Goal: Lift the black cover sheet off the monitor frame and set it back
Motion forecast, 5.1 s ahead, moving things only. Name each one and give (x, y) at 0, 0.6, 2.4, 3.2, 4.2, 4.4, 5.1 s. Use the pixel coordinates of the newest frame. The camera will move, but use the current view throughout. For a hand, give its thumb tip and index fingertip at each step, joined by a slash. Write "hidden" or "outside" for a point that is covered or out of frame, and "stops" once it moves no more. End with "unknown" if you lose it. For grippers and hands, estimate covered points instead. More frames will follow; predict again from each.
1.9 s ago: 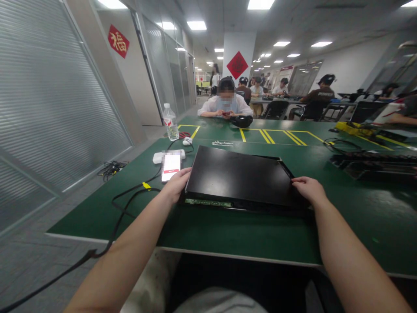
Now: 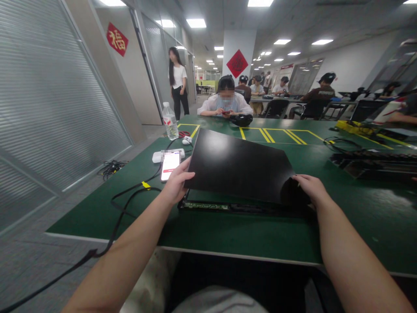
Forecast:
black cover sheet: (240, 166) (249, 160) hidden (322, 164) (316, 167) stops
left hand: (197, 175)/(201, 155) (185, 169)/(193, 152) (212, 201)/(214, 192) stops
right hand: (291, 177)/(291, 178) (314, 164)/(301, 165) unknown

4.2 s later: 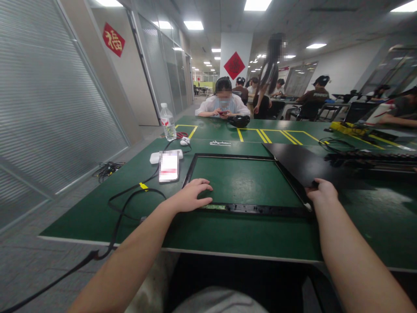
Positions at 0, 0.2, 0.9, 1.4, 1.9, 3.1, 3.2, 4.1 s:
black cover sheet: (311, 167) (312, 167) (312, 167) (310, 164) (297, 160) (252, 163) (249, 163) (233, 167)
left hand: (211, 200)/(213, 193) (211, 201)/(213, 193) (211, 200)/(213, 193) (212, 200)/(213, 193) (212, 196)/(212, 189) (187, 164)/(189, 159) (188, 165)/(190, 159) (181, 166)/(182, 158)
right hand: (310, 179)/(319, 177) (310, 181)/(317, 177) (310, 179)/(315, 177) (307, 175)/(316, 173) (312, 171)/(319, 168) (312, 170)/(305, 160) (307, 171)/(301, 162) (289, 175)/(288, 171)

